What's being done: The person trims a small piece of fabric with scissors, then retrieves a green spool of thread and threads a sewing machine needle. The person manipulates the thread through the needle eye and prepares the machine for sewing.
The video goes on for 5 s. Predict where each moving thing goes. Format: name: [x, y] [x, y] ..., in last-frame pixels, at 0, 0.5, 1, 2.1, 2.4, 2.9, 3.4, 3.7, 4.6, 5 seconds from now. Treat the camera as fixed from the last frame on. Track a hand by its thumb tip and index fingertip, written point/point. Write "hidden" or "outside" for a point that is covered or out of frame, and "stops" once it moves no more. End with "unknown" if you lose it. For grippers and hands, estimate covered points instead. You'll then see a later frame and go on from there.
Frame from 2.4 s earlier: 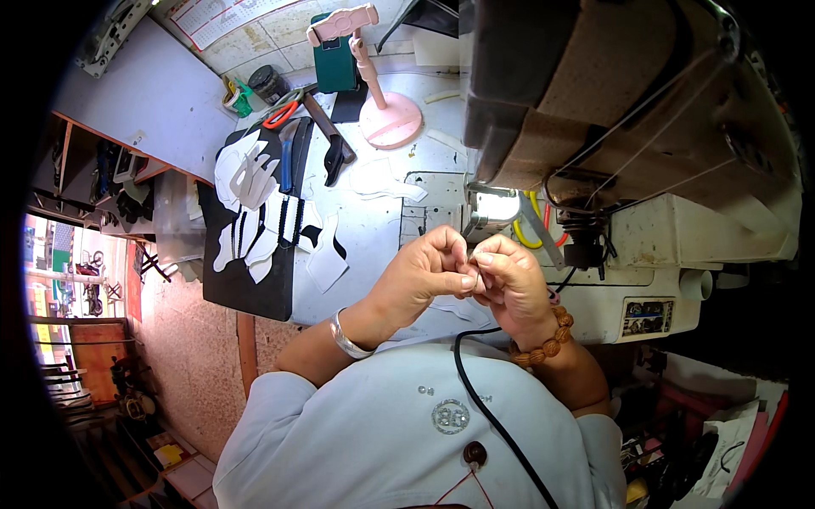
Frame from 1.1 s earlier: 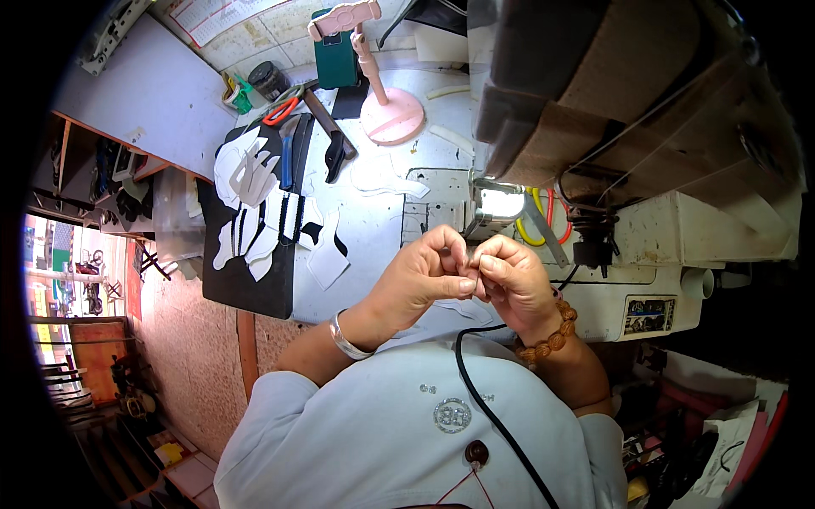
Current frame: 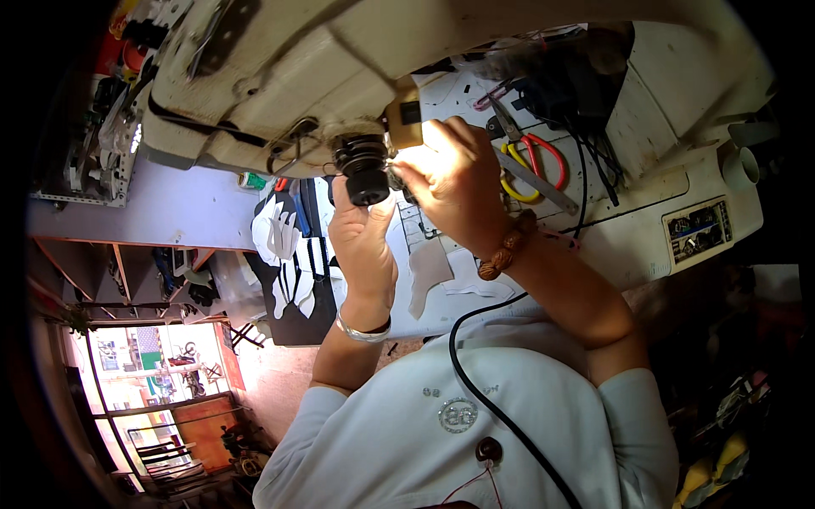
left hand: [389, 195]/[381, 170] [388, 188]/[375, 168] [386, 177]/[377, 170] [379, 178]/[365, 159] [382, 180]/[370, 162] [381, 179]/[370, 163] [378, 178]/[363, 161] [375, 179]/[359, 161] [380, 174]/[362, 157] [382, 192]/[366, 169]
right hand: [401, 168]/[405, 161] [393, 170]/[398, 162] [410, 162]/[413, 127] [404, 173]/[404, 139] stops

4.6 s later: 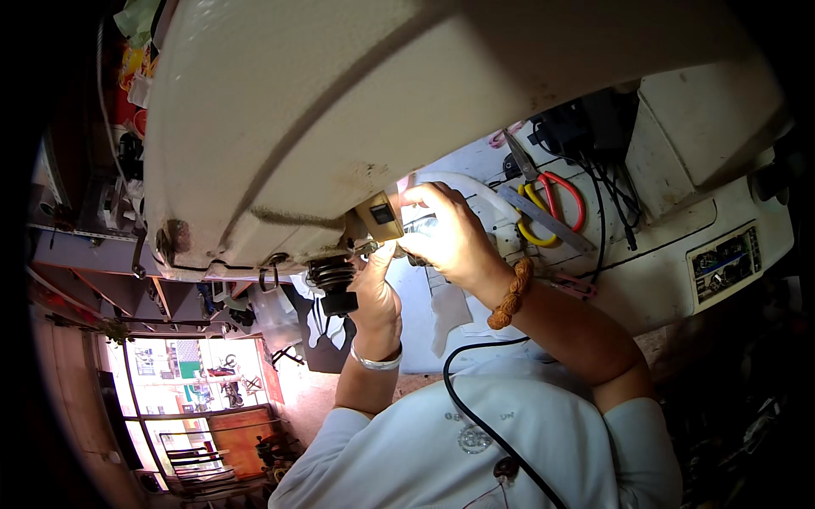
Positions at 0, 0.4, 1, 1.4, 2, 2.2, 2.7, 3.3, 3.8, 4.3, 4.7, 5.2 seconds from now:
flat gray metal strip: [545, 219] [545, 219] [545, 219] [545, 219] [545, 219] [545, 219] [545, 219] [545, 219] [545, 219] [545, 219] [518, 200] [479, 189]
left hand: [385, 239]/[367, 223] [391, 251]/[374, 231] [397, 236]/[387, 225] [393, 235]/[385, 228] [388, 237]/[375, 220] [386, 237]/[370, 219] [387, 240]/[365, 219] [385, 240]/[364, 218] [372, 252]/[368, 237] [400, 230]/[393, 225] [403, 238]/[393, 217] [397, 238]/[383, 228]
right hand: [403, 236]/[404, 201] [405, 236]/[406, 203] [402, 237]/[405, 203] [402, 237]/[403, 204] [397, 243]/[406, 205] [395, 240]/[407, 201] [398, 237]/[400, 203] [400, 236]/[401, 205] [402, 239]/[403, 207] [422, 230]/[418, 194] [544, 215]/[538, 200] [522, 208]/[495, 189]

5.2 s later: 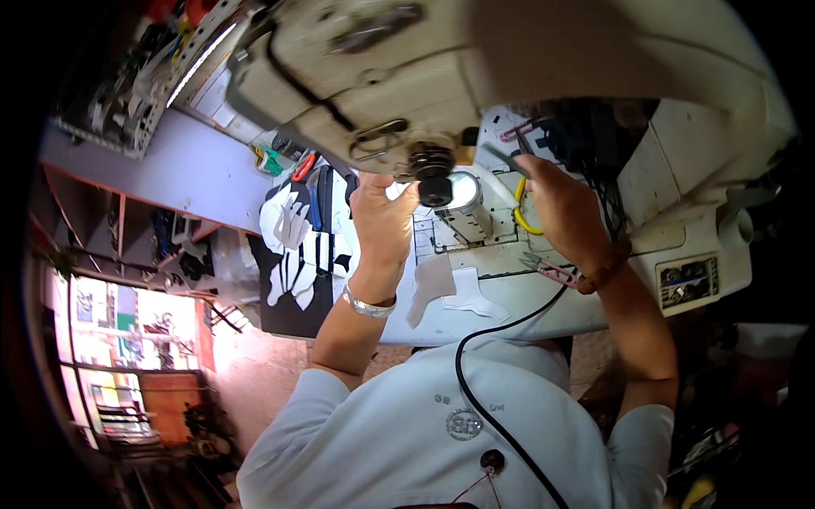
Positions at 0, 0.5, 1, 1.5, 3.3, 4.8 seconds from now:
flat gray metal strip: [509, 160] [485, 167] [477, 163] [472, 168] [572, 153] [526, 188]
left hand: [422, 187]/[410, 175] [338, 190]/[371, 165] [341, 187]/[365, 162] [335, 183]/[351, 158] [343, 180]/[364, 156] [428, 188]/[419, 186]
right hand: [539, 187]/[523, 164] [502, 187]/[496, 173] [511, 184]/[503, 173] [490, 194]/[492, 177] [481, 174]/[478, 175] [529, 192]/[533, 178]

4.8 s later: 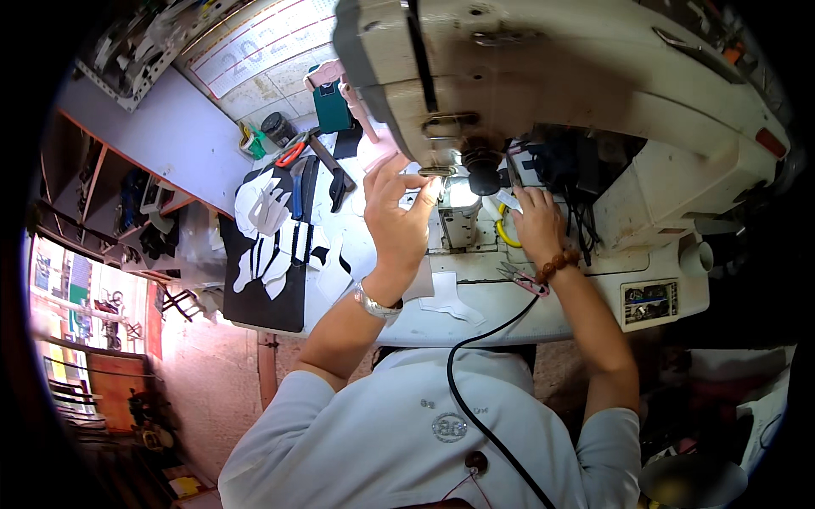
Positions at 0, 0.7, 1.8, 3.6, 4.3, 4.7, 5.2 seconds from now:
flat gray metal strip: [511, 204] hidden [534, 231] stops
thin white sewing thread: [438, 181] [448, 225] [438, 249] [439, 211] stops
left hand: [434, 188]/[427, 185] [456, 249]/[452, 250] [450, 275]/[452, 275] [435, 215]/[428, 240] [436, 213]/[433, 237] [441, 215]/[437, 238] [428, 220]/[430, 228]
right hand: [514, 207]/[519, 195] [456, 213]/[449, 218] [641, 306]/[640, 296] [791, 147]/[790, 152] [794, 182]/[786, 179] unknown

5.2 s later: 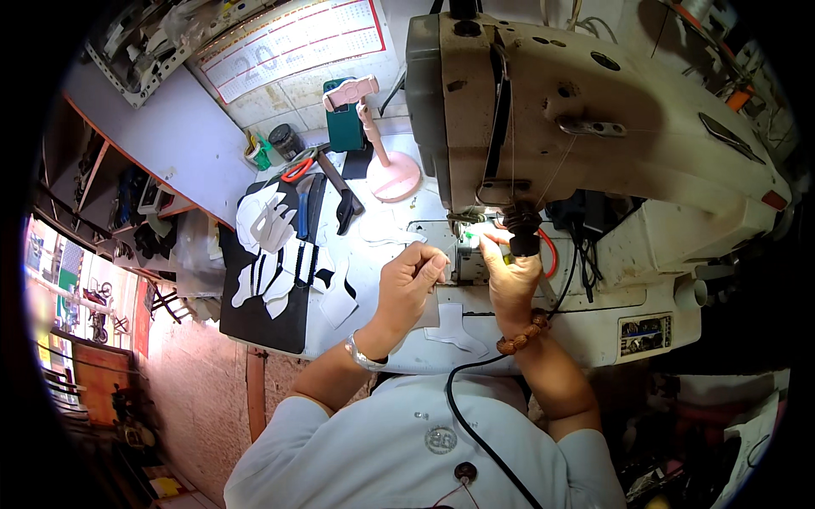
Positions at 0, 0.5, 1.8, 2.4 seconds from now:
left hand: [443, 259]/[444, 266] [458, 292]/[454, 285] [457, 269]/[456, 259] [457, 266]/[455, 257]

